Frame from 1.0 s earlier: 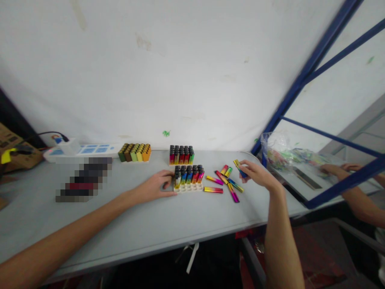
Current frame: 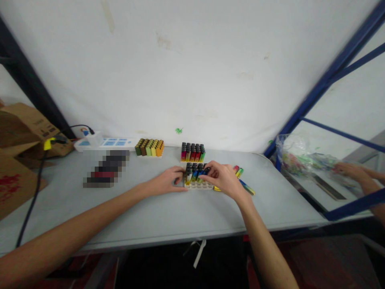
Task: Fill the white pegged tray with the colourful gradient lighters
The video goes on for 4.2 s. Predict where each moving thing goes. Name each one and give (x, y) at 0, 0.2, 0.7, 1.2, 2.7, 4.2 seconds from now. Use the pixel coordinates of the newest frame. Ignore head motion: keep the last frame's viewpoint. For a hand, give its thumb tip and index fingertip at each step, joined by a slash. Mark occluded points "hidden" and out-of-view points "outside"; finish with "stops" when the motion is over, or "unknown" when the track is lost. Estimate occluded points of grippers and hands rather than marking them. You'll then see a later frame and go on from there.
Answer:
blue-gold gradient lighter: (202, 173) (197, 174) (196, 176) (194, 179) stops
red-gold gradient lighter: (235, 169) (235, 169) (235, 169) (235, 169) (235, 169) (209, 174)
right hand: (200, 178)/(203, 172) (193, 177)/(197, 174) (194, 178)/(196, 173) (194, 177)/(195, 178) (231, 174)/(237, 166) (207, 178)/(207, 172)

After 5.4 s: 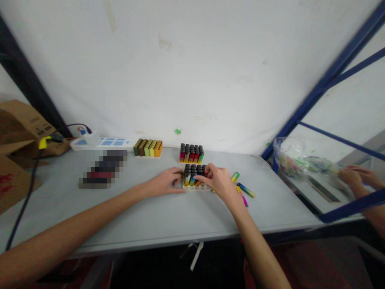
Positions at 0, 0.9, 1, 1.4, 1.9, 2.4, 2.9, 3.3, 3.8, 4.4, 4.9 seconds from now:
magenta-gold gradient lighter: hidden (221, 180) (221, 180) (223, 171) (218, 181) (212, 179) (206, 178) stops
right hand: (195, 177)/(205, 175) (221, 181)/(221, 181) (222, 181)/(222, 180) (224, 177)/(225, 174) (212, 184)/(215, 181) (212, 180)/(213, 177) (204, 178)/(208, 176) (208, 177)/(210, 175) (207, 178)/(208, 177) (223, 171)/(221, 169) (226, 179)/(227, 176)

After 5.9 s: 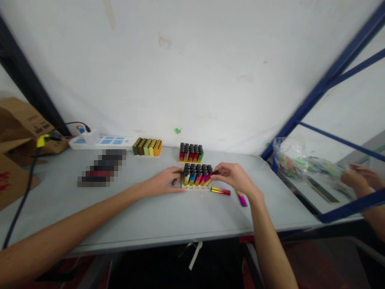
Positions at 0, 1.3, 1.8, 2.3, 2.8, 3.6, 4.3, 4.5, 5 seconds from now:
red-gold gradient lighter: (221, 191) (224, 181) (213, 179) (198, 177) (187, 180) stops
green-gold gradient lighter: (235, 176) (235, 176) (235, 176) (235, 176) (235, 176) (235, 176) (222, 169) (219, 173) (196, 177)
right hand: (212, 178)/(214, 176) (222, 182)/(223, 181) (212, 183)/(211, 177) (196, 181)/(195, 175) (189, 183)/(187, 179) (234, 170)/(235, 167) (223, 176)/(218, 166) (220, 180)/(217, 167) (196, 181)/(194, 173)

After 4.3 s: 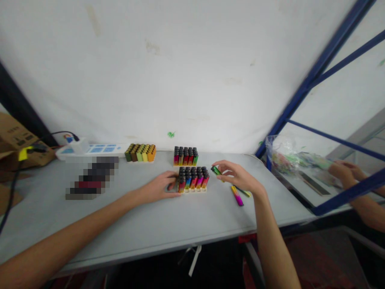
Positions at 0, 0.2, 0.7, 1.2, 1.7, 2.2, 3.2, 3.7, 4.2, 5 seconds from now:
green-gold gradient lighter: (217, 171) (214, 175) (191, 181) (188, 185) stops
blue-gold gradient lighter: (242, 191) (242, 191) (242, 191) (242, 191) (242, 191) (242, 191) (218, 178) (198, 182) (195, 184) (194, 186)
magenta-gold gradient lighter: (237, 196) (237, 196) (237, 196) (237, 196) (237, 196) (237, 196) (237, 196) hidden hidden (223, 186)
right hand: (218, 178)/(213, 168) (214, 182)/(211, 170) (192, 185)/(189, 177) (191, 185)/(188, 182) (212, 173)/(208, 168) (235, 195)/(239, 186) (217, 183)/(214, 178) (199, 185)/(198, 179) (198, 187)/(194, 182) (219, 184)/(215, 177)

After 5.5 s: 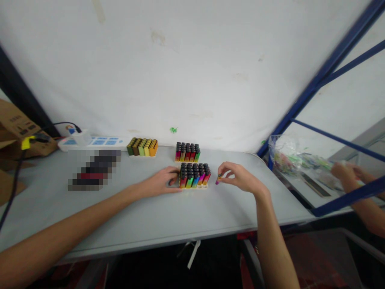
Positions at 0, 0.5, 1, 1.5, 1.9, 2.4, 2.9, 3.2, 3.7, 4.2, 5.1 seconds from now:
white pegged tray: (194, 184) (194, 184) (194, 184) (194, 184) (194, 184) (194, 184) (194, 184) (193, 183) (186, 169) stops
magenta-gold gradient lighter: (220, 177) (225, 169) (221, 173) (216, 176) (210, 175) (204, 179) (202, 180) hidden hidden hidden hidden
left hand: (182, 191)/(172, 187) (182, 190)/(172, 188) (181, 190)/(171, 187) (182, 190)/(172, 187) (182, 190)/(172, 187) (183, 190)/(173, 187) (182, 190)/(172, 187) (181, 188)/(172, 181) (176, 173)/(168, 169) (181, 175)/(175, 165) (181, 177)/(174, 171)
right hand: (220, 180)/(219, 177) (222, 170)/(214, 166) (218, 177)/(217, 175) (213, 180)/(213, 175) (211, 180)/(209, 179) (205, 180)/(204, 177) (206, 179)/(204, 176) (204, 175)/(205, 161) (186, 171)/(199, 145) (185, 172)/(200, 147) (182, 175)/(199, 148)

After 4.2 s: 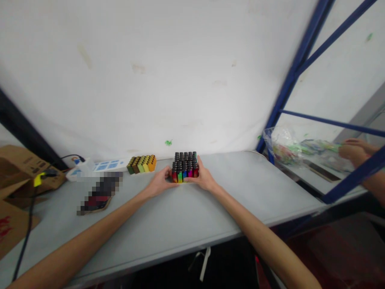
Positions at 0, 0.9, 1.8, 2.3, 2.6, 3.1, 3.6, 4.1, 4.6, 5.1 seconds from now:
white pegged tray: (185, 177) (184, 180) (215, 185) (224, 177) stops
left hand: (181, 185)/(174, 176) (182, 187)/(174, 182) (200, 189)/(201, 178) (219, 194)/(214, 170) (237, 186)/(228, 162) (235, 186)/(228, 163) (235, 186)/(225, 162) stops
right hand: (184, 181)/(196, 154) (181, 185)/(194, 156) (205, 172)/(210, 163) (227, 159)/(226, 168) (228, 160)/(230, 167) (229, 161)/(228, 168) (229, 161)/(226, 161) (224, 162)/(223, 166) (224, 162)/(224, 166) (231, 161)/(230, 166)

